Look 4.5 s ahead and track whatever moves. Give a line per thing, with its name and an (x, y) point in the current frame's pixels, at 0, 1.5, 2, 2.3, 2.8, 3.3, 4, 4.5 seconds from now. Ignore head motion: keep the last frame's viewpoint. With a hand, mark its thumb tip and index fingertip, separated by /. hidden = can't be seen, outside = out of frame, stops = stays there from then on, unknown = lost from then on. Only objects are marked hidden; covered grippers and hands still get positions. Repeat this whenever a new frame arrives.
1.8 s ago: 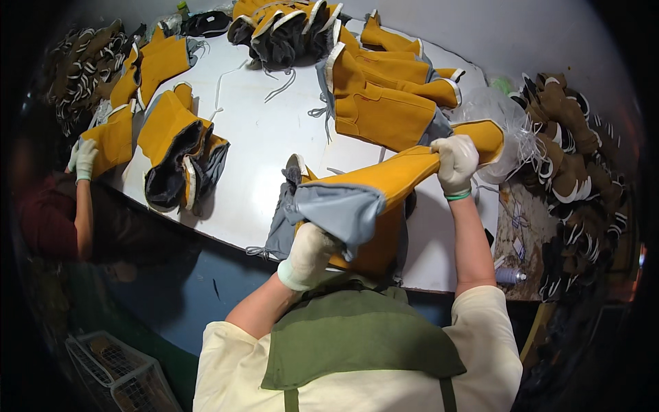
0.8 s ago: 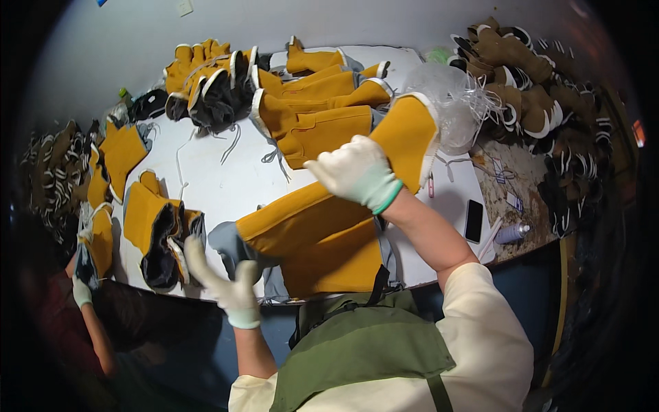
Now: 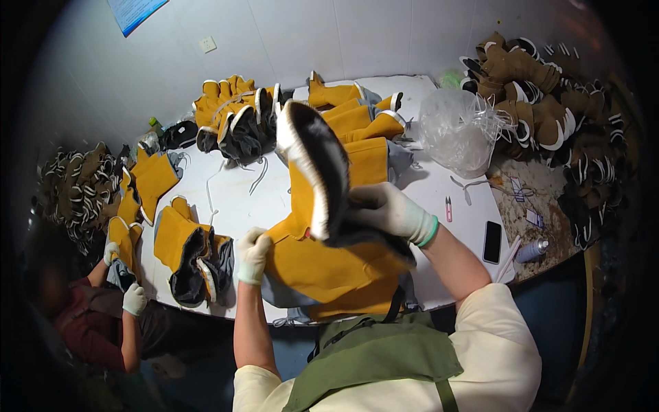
yellow boot upper with grey cuff: (319, 242) (323, 243) (322, 243) (321, 242) (321, 241) (325, 247) (329, 250) (297, 230)
left hand: (267, 235)/(269, 238) (286, 215)/(267, 205) (282, 209)/(286, 205) (282, 210)/(284, 205) (284, 219)/(261, 208) (286, 232)/(284, 223) (284, 225)/(286, 219) (331, 276)/(298, 233)
right hand: (348, 218)/(336, 199) (336, 220)/(331, 219) (335, 222)/(334, 218) (315, 211)/(315, 199) (322, 207)/(313, 200) (327, 218)/(316, 208) (336, 213)/(316, 202) (319, 200)/(308, 191)

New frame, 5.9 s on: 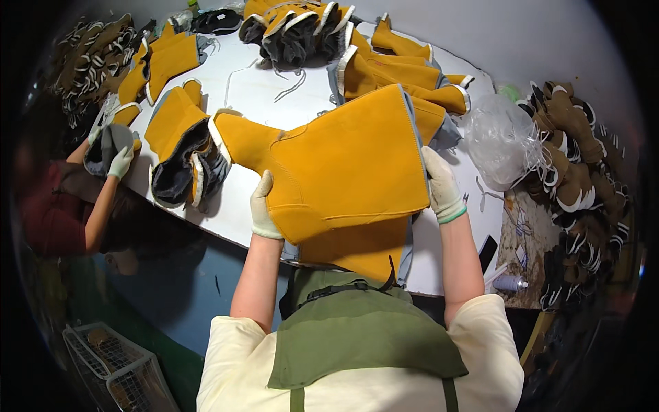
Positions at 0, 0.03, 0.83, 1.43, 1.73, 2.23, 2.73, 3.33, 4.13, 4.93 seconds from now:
yellow boot upper with grey cuff: (340, 165) (341, 164) (368, 177) (325, 195) (365, 202) (348, 182) (352, 187) (316, 174) (321, 180) (352, 169)
left hand: (265, 172)/(289, 160) (266, 172)/(290, 159) (293, 160)/(319, 151) (249, 210)/(256, 192) (272, 195)/(284, 181) (259, 174)/(270, 169) (321, 184)/(325, 172) (270, 174)/(273, 156) (266, 185)/(270, 161) (311, 170)/(313, 152)
right hand: (423, 150)/(409, 149) (422, 152)/(407, 150) (440, 171)/(427, 168) (457, 172)/(449, 170) (455, 146)/(448, 121) (412, 193)/(424, 161) (363, 248)/(359, 259) (360, 284)/(353, 281) (391, 216)/(397, 189) (354, 294)/(360, 244)

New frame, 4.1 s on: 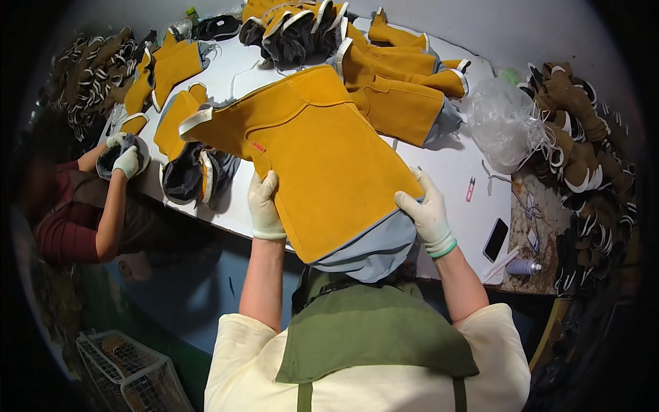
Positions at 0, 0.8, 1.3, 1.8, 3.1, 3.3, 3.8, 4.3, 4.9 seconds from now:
yellow boot upper with grey cuff: (324, 165) (354, 154) (386, 105) (390, 140) (389, 189) (426, 137) (484, 149) (477, 185) (414, 192)
left hand: (272, 172)/(275, 150) (315, 157)/(316, 140) (375, 132)/(370, 112) (278, 145)/(295, 121) (307, 188)/(313, 178) (289, 100)/(332, 94) (290, 152)/(302, 156) (333, 213)/(328, 197) (369, 233)/(383, 218)
right hand: (395, 195)/(400, 170) (363, 276)/(365, 223) (474, 173)/(472, 161) (482, 192)/(482, 182) (447, 214)/(440, 206) (497, 179)/(497, 167) (553, 216)/(563, 196) (524, 236)/(530, 208) (400, 227)/(401, 194)

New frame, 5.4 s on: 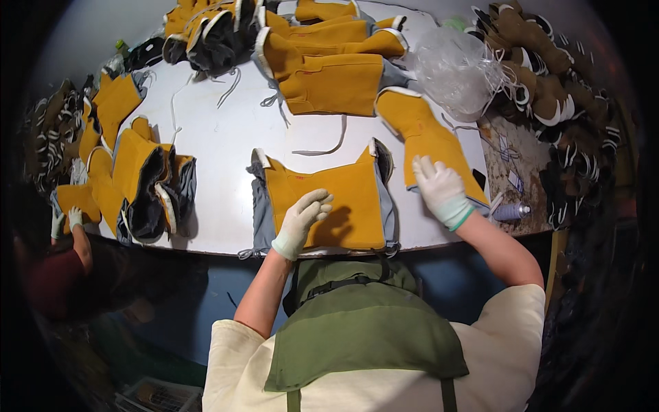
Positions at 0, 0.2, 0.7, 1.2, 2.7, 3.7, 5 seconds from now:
yellow boot upper with grey cuff: (432, 149) (469, 147) (454, 242) stops
yellow boot upper with grey cuff: (327, 82) (327, 82) (327, 82) (320, 83) (336, 182) (325, 174) (323, 130)
left hand: (316, 202)/(324, 192) (310, 203)/(318, 196) (328, 209)/(321, 197) (333, 222)/(321, 205) (246, 144)/(256, 131) (209, 131)/(224, 116) (234, 154)/(249, 160)
right hand: (425, 178)/(418, 159) (418, 206)/(413, 191) (412, 198)/(406, 176) (340, 78)/(346, 62) (375, 163)/(385, 148) (418, 167)/(407, 129) (357, 201)/(344, 216)

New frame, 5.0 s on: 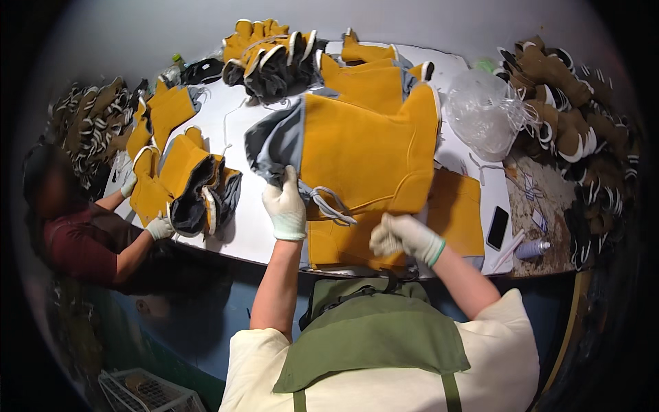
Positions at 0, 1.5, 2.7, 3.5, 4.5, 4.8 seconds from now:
yellow boot upper with grey cuff: (360, 154) (358, 177) (336, 180) (328, 191) (331, 188) (324, 191)
left hand: (286, 163)/(297, 171) (267, 191)/(275, 185) (318, 153)/(319, 143) (308, 151)/(306, 94) (299, 150)/(298, 120) (290, 130)/(295, 124)
right hand: (384, 220)/(371, 235) (418, 175)/(405, 162) (341, 176)/(357, 121) (333, 150)/(330, 144) (339, 164)/(335, 150) (339, 169)/(333, 154)

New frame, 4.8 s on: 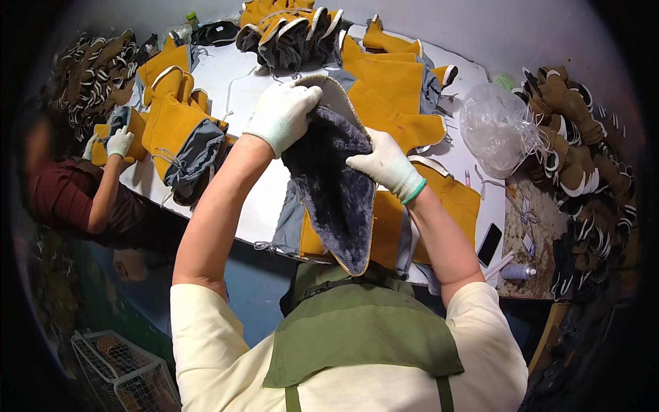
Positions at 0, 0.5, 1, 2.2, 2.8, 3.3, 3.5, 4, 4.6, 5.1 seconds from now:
yellow boot upper with grey cuff: (329, 180) (306, 199) (300, 226) (367, 233) (284, 198) (309, 194) (293, 191) (287, 159) (391, 205) (473, 243)
left hand: (304, 109)/(311, 103) (294, 179)/(288, 154) (225, 194)/(242, 185) (322, 192)/(321, 186) (263, 122)/(270, 100) (353, 154)/(364, 124) (293, 106)/(308, 91) (213, 77)/(220, 70) (347, 140)/(344, 142) (368, 240)/(363, 226)
right hand: (350, 160)/(345, 142) (322, 156)/(315, 146) (343, 201)/(351, 192) (426, 218)/(421, 215) (361, 218)/(372, 163) (303, 220)/(303, 199) (331, 231)/(325, 207) (386, 213)/(368, 175) (452, 211)/(453, 200) (521, 240)/(516, 233)

